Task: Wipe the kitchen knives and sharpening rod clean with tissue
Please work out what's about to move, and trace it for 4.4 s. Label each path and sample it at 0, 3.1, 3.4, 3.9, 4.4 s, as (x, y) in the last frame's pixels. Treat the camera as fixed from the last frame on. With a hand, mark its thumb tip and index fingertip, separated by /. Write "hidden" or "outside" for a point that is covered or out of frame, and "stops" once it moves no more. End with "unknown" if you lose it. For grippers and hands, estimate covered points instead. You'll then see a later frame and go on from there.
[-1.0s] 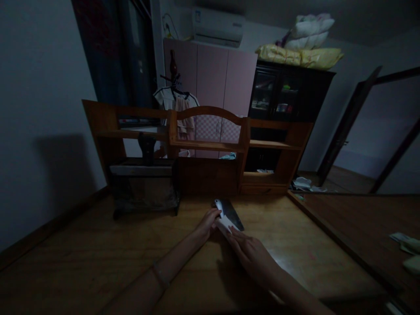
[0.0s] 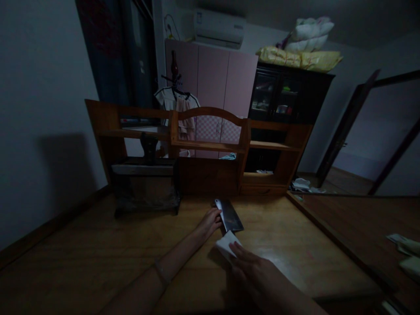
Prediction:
white tissue: (228, 245) (226, 242) (235, 274) (226, 246) (234, 271)
right hand: (238, 270)/(225, 253) (228, 245)/(219, 237) (245, 279)/(232, 254) (230, 247)/(224, 234) (243, 289)/(231, 260)

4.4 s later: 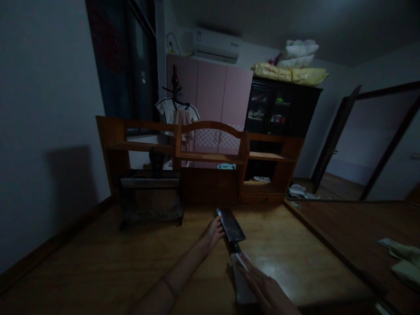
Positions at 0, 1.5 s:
white tissue: (241, 280) (234, 255)
right hand: (249, 297)/(237, 269) (239, 252)/(232, 237)

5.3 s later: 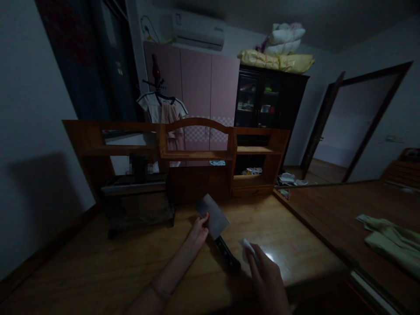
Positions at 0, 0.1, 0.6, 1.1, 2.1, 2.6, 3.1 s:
cleaver with black handle: hidden (216, 223) (217, 217) (217, 218) (217, 218) (202, 223) (196, 229)
white tissue: (248, 249) (242, 238) (219, 237) (218, 238) (217, 238) (211, 231) (206, 237)
right hand: (250, 256)/(243, 246) (244, 251)/(238, 236) (227, 259)/(213, 232) (225, 252)/(217, 236) (224, 247)/(217, 237) (215, 239)/(213, 228) (213, 252)/(204, 238)

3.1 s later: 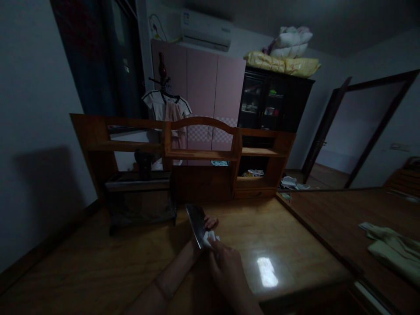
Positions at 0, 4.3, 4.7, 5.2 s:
cleaver with black handle: (198, 229) hidden (223, 225) (223, 210)
white tissue: (210, 238) (230, 241) (235, 232) (223, 226)
right hand: (216, 253)/(208, 238) (239, 250)/(230, 236) (243, 246)/(235, 228) (226, 241)/(222, 221)

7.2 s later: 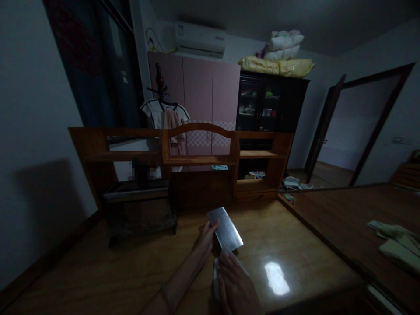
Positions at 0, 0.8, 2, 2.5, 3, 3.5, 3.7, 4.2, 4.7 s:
white tissue: (217, 276) (233, 263) (231, 250) (230, 252) (230, 252) (230, 254) stops
right hand: (222, 278)/(214, 263) (245, 260)/(234, 263) (229, 267)/(222, 248) (230, 271)/(222, 250) (231, 277)/(226, 250) (237, 280)/(226, 255) (236, 277)/(224, 257) (241, 264)/(234, 252) (243, 259)/(236, 252)

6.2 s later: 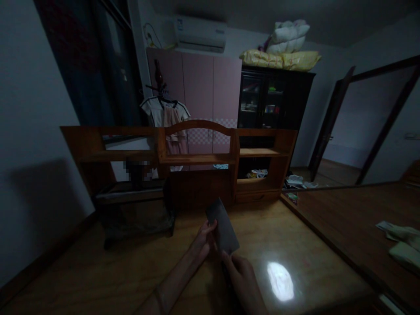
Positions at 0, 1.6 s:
cleaver with black handle: (225, 234) (203, 242)
white tissue: (224, 254) (229, 292)
left hand: (219, 222)/(218, 218) (184, 244)/(181, 231)
right hand: (227, 253)/(224, 269) (244, 269)/(240, 288)

